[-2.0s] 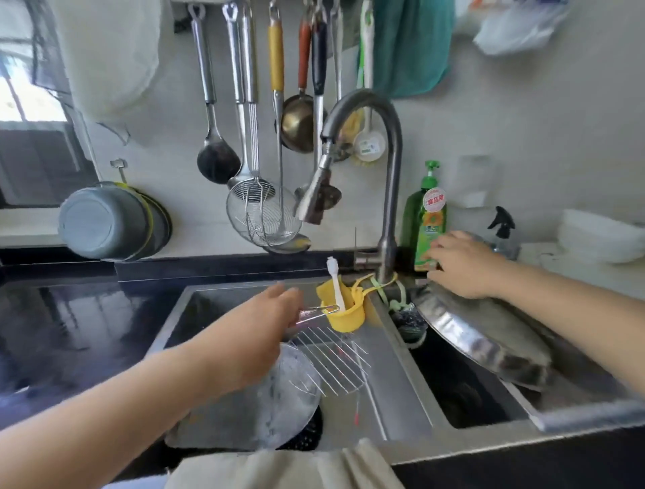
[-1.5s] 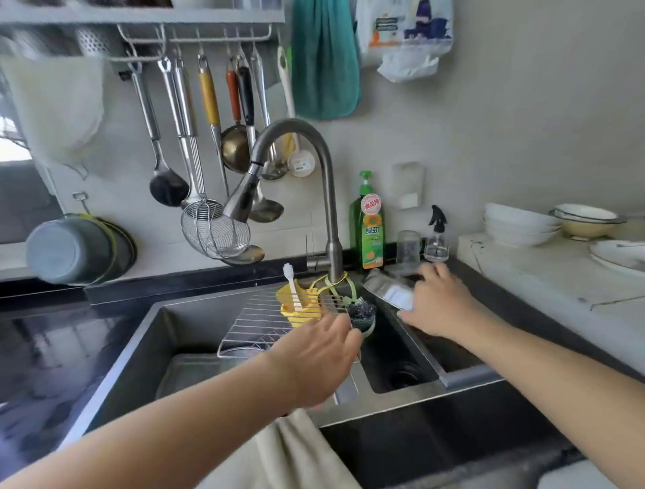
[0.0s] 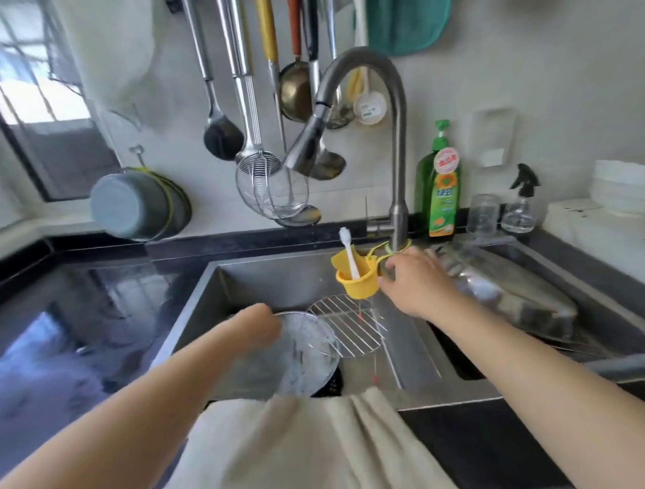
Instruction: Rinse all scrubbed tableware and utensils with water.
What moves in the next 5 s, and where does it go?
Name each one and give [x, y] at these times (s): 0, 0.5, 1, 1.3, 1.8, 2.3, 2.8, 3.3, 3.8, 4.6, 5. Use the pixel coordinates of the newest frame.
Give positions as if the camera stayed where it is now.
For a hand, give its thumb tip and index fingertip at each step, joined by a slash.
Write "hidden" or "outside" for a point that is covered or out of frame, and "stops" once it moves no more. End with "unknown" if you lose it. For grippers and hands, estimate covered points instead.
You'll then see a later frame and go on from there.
rectangular metal baking tray: [257, 365] [256, 354] [255, 340] [250, 308] [234, 289] [253, 310] [235, 287] [263, 306] [288, 327] [278, 334] [277, 324]
pull-out faucet spray head: [306, 144] [306, 144] [306, 144] [306, 144] [306, 144] [299, 138] [294, 212] [276, 229] [278, 228] [329, 228] [325, 239]
thin metal faucet lever: [367, 214] [367, 214] [367, 214] [367, 214] [358, 210] [341, 215] hidden hidden hidden hidden hidden
left hand: [270, 327]/[271, 334] [225, 367]/[220, 367] [224, 348]/[216, 344] [224, 294]/[222, 299] [221, 252]/[218, 256] [234, 272]/[231, 283] [202, 297]/[200, 305] [225, 299]/[230, 296] [252, 318]/[257, 310] [239, 317]/[248, 313] [253, 322]/[256, 299]
right hand: [379, 273]/[388, 265] [338, 305]/[333, 313] [338, 307]/[331, 313] [346, 293]/[339, 294] [362, 232]/[362, 240] [302, 125]/[305, 129] [282, 199]/[292, 204] [270, 216]/[281, 210] [271, 216]/[283, 211] [318, 223]/[331, 209] [313, 237]/[324, 223]

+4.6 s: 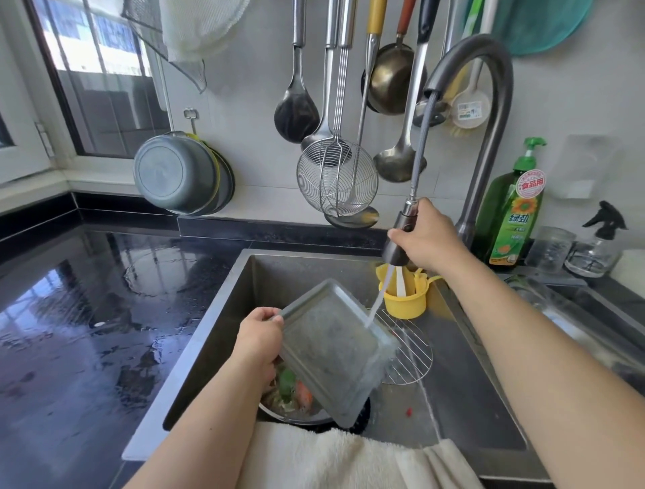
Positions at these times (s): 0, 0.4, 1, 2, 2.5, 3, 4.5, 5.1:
rectangular metal baking tray: [333, 351] [339, 339] [363, 336] [334, 358] [328, 347] [313, 321] [315, 345] [386, 264]
round stainless steel pan: [579, 328] [579, 328] [579, 328] [579, 328] [579, 328] [579, 328] [579, 328] [643, 350]
pull-out faucet spray head: [401, 237] [404, 250] [411, 237] [359, 230] [383, 234] [398, 244] [405, 147] [405, 147]
left hand: [277, 317]/[288, 315] [295, 327]/[301, 301] [321, 331]/[323, 324] [293, 300]/[305, 302] [277, 299]/[294, 300] [256, 291]/[271, 284] [279, 282]/[276, 286] [371, 239]/[363, 260]
right hand: [389, 229]/[405, 216] [388, 245]/[402, 231] [400, 234]/[418, 216] [349, 226]/[361, 210] [370, 230]/[386, 213] [382, 243]/[395, 223] [425, 243]/[424, 229] [549, 362]/[575, 330]

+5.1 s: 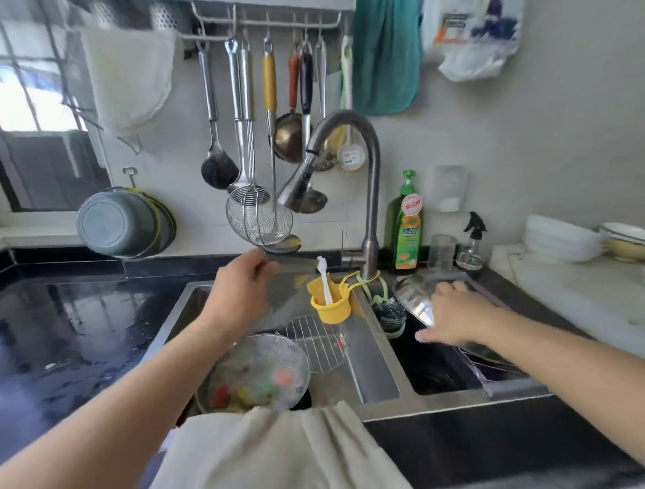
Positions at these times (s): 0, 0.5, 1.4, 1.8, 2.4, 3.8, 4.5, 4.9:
rectangular metal baking tray: [282, 277] [364, 288] [472, 330] hidden hidden hidden hidden hidden
round stainless steel pan: [443, 311] [494, 288] [492, 282] [455, 299] [416, 299] stops
bunch of colorful silicone brushes and fork: [252, 388] [252, 388] [252, 388] [252, 388] [252, 388] [233, 347] [247, 339] [247, 338]
thin metal faucet lever: [343, 245] [343, 245] [343, 245] [343, 245] [343, 245] [343, 245] [338, 241] [326, 243]
left hand: [270, 261]/[264, 277] [346, 219]/[341, 244] [418, 293]/[423, 297] [326, 306]/[340, 306] [236, 366]/[228, 373] [239, 352]/[241, 347] [258, 321]/[257, 324] [252, 324]/[255, 324]
right hand: [416, 333]/[437, 309] [459, 277]/[490, 276] [464, 274]/[495, 280] [433, 319]/[455, 290] [317, 329]/[313, 336] [316, 338]/[312, 344] [333, 260]/[337, 263] [319, 257]/[325, 258]

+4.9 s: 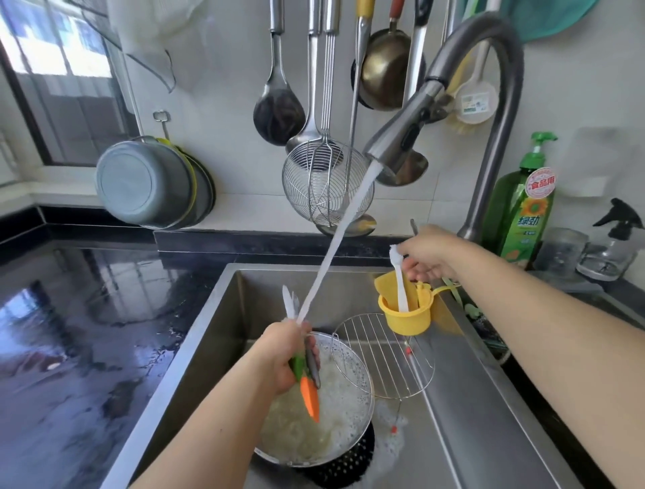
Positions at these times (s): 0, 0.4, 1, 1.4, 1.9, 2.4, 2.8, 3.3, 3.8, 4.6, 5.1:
bunch of colorful silicone brushes and fork: [301, 353] [299, 372] [310, 361] [316, 362] [327, 383] [316, 401] [325, 399] [329, 372] [332, 369] [317, 358] [330, 394]
pull-out faucet spray head: [401, 131] [401, 128] [384, 249] [366, 282] [380, 277] [368, 277] [379, 276] [361, 277] [356, 279] [380, 286] [372, 272]
left hand: [307, 332]/[311, 333] [305, 341]/[310, 343] [317, 333]/[322, 337] [314, 327]/[326, 326] [346, 338]/[344, 362] [348, 363]/[333, 369] [340, 362]/[339, 367] [331, 334]/[336, 330] [337, 323]/[342, 320] [314, 315]/[316, 315] [346, 357]/[351, 358]
right hand: [401, 249]/[407, 250] [419, 127]/[415, 108] [381, 214]/[373, 223] [362, 246]/[359, 255] [372, 243]/[372, 252] [366, 242]/[366, 251] [375, 242]/[374, 251] [362, 246]/[362, 251] [349, 250]/[355, 252] [371, 262]/[377, 260] [365, 251]/[373, 248]

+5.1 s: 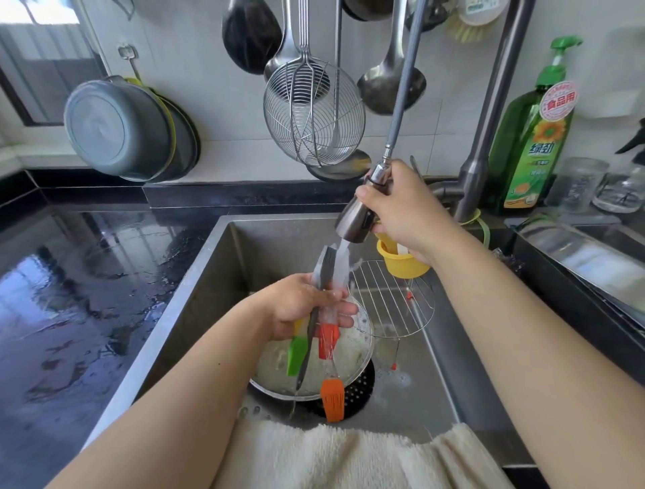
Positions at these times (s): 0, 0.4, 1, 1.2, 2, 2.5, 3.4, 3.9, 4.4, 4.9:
bunch of colorful silicone brushes and fork: [319, 328] [315, 332] [315, 326] [314, 329] [319, 327] [318, 328] [294, 289] [314, 308] [315, 322] [305, 297]
pull-out faucet spray head: [363, 207] [353, 209] [348, 208] [344, 210] [354, 207] [353, 208] [376, 219] [352, 210] [344, 208] [365, 221]
left hand: [342, 298]/[346, 298] [340, 301]/[344, 303] [314, 304]/[323, 290] [314, 310]/[325, 291] [336, 298]/[342, 303] [338, 301]/[344, 306] [289, 248]/[292, 256] [338, 292]/[350, 275] [349, 310]/[357, 298] [311, 250]/[320, 259]
right hand: [355, 184]/[364, 182] [348, 186]/[357, 184] [346, 189]/[354, 185] [342, 189]/[349, 184] [347, 184]/[356, 181] [347, 185]/[357, 183] [365, 200]/[372, 195] [348, 192]/[355, 188] [343, 191]/[347, 183] [357, 202]/[359, 196]

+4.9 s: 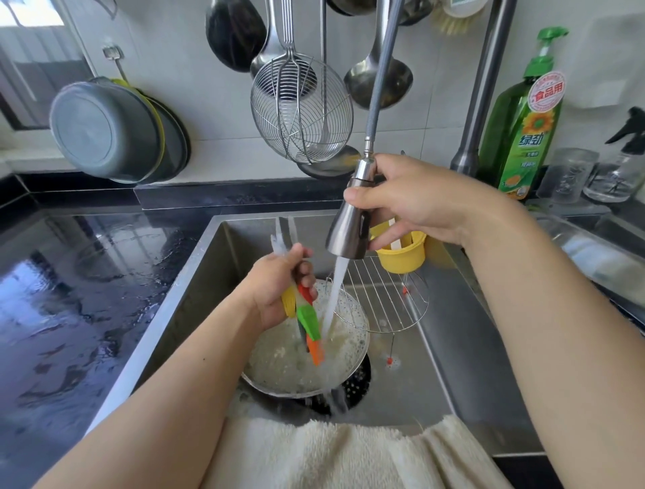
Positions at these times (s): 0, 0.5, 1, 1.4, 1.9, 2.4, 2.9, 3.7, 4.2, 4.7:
round stainless steel pan: [595, 257] [595, 257] [595, 257] [595, 257] outside outside outside outside outside outside
bunch of colorful silicone brushes and fork: [298, 294] [307, 319] [299, 313] [293, 298] [265, 315] [523, 273] [566, 309] outside outside hidden
pull-out faucet spray head: [353, 217] [356, 203] [375, 35] stops
thin metal faucet lever: [406, 164] [406, 164] [403, 160] [411, 160] [420, 161] stops
left hand: [303, 247]/[312, 256] [333, 283]/[334, 288] [305, 289]/[311, 287] [297, 254]/[302, 267] [272, 266]/[283, 283] [522, 232]/[526, 233] [560, 253]/[568, 259] outside [624, 266]/outside [319, 301]/[325, 313]
right hand: [345, 198]/[347, 192] [345, 188]/[356, 179] [408, 192]/[399, 173] [429, 186]/[428, 158] [530, 270]/[529, 233] outside outside outside outside [587, 300]/outside

